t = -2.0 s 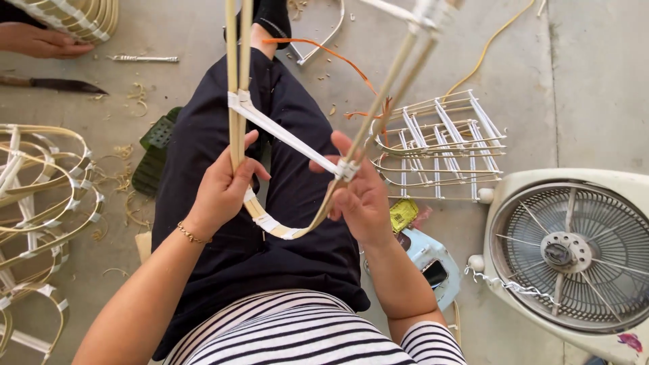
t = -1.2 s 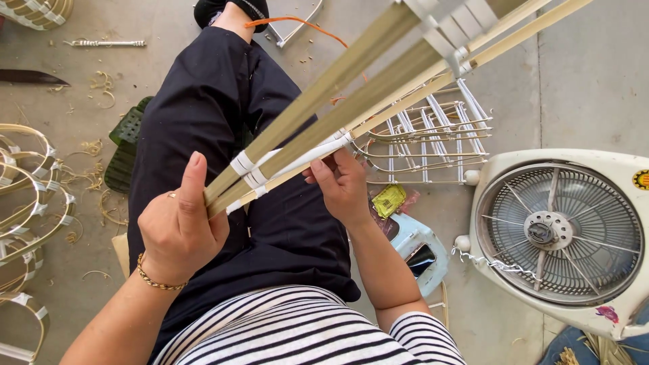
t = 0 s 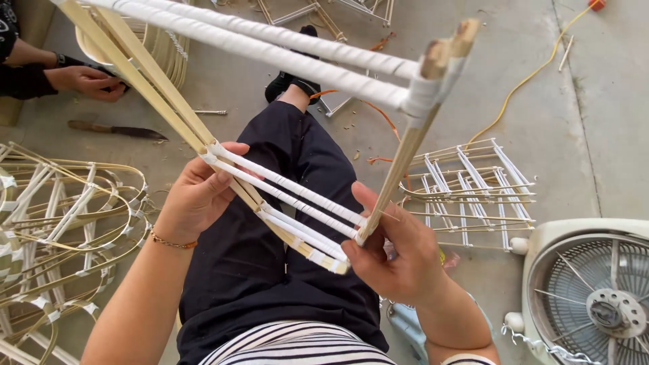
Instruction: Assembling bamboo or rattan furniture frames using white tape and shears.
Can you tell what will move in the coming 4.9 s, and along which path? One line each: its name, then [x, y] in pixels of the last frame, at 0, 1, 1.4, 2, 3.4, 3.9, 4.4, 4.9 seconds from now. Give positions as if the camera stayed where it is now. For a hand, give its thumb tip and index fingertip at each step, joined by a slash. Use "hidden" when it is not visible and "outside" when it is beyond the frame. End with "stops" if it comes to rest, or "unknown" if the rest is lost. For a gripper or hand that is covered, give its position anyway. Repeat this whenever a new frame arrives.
U-shaped bamboo frame with white taped rungs: [284, 188] [268, 185] [282, 183] [281, 187] [305, 211] [309, 191] [313, 164] [333, 160]
dark grey cloth: hidden hidden [393, 253] [384, 208] [346, 143] [322, 201] [324, 191] [307, 161]
left hand: [225, 171]/[244, 147] [273, 189]/[277, 196] [283, 215]/[289, 215] [292, 215]/[300, 219] [289, 227]/[295, 230] [296, 229]/[302, 227] [299, 203]/[305, 213] [286, 215]/[299, 199]
right hand: [351, 240]/[361, 188] [401, 212]/[406, 197] [386, 255]/[400, 251] [395, 201]/[381, 205] [336, 147]/[345, 154] [326, 169]/[328, 158] [314, 180]/[308, 175] [306, 174]/[306, 163]

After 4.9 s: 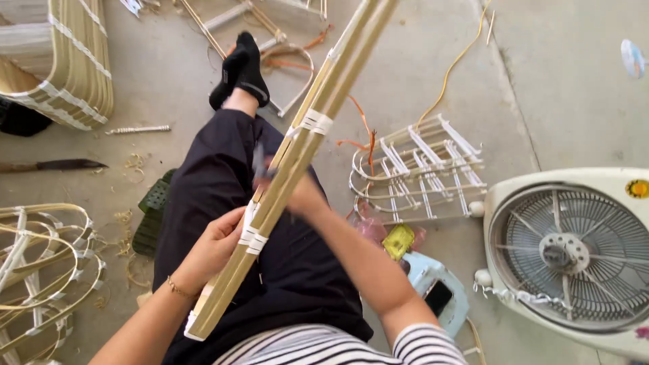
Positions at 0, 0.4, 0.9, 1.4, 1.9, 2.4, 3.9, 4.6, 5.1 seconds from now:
U-shaped bamboo frame with white taped rungs: [289, 162] [292, 173] [274, 167] [286, 157] [293, 147] [304, 143] [296, 162] [239, 168] [266, 185]
dark grey cloth: [262, 167] [271, 154] [323, 131] [259, 183] [263, 182] [293, 179] [271, 186] [309, 164] [314, 150]
left hand: [250, 229]/[261, 209] [248, 232]/[262, 218] [253, 247]/[265, 227] [256, 229]/[262, 212] [249, 232]/[258, 206] [213, 218]/[225, 194] [248, 248]/[257, 242] [226, 238]/[234, 254] [238, 263]/[245, 271]
right hand: [264, 181]/[262, 169] [264, 182]/[275, 150] [309, 129]/[311, 128] [254, 191]/[260, 179] [256, 198]/[261, 177] [286, 190]/[282, 190] [258, 192]/[261, 188] [302, 158]/[282, 154] [293, 153]/[293, 146]

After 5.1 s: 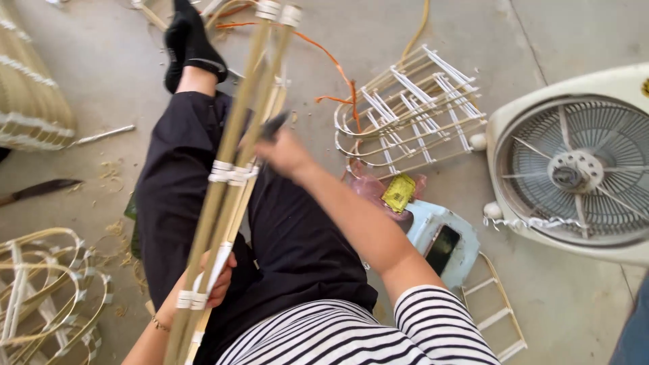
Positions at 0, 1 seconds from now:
U-shaped bamboo frame with white taped rungs: [235, 172] [221, 131]
dark grey cloth: [272, 127] [350, 192]
left hand: [222, 258]/[231, 265] [186, 232]/[174, 208]
right hand: [254, 133]/[254, 125] [281, 167]/[277, 142]

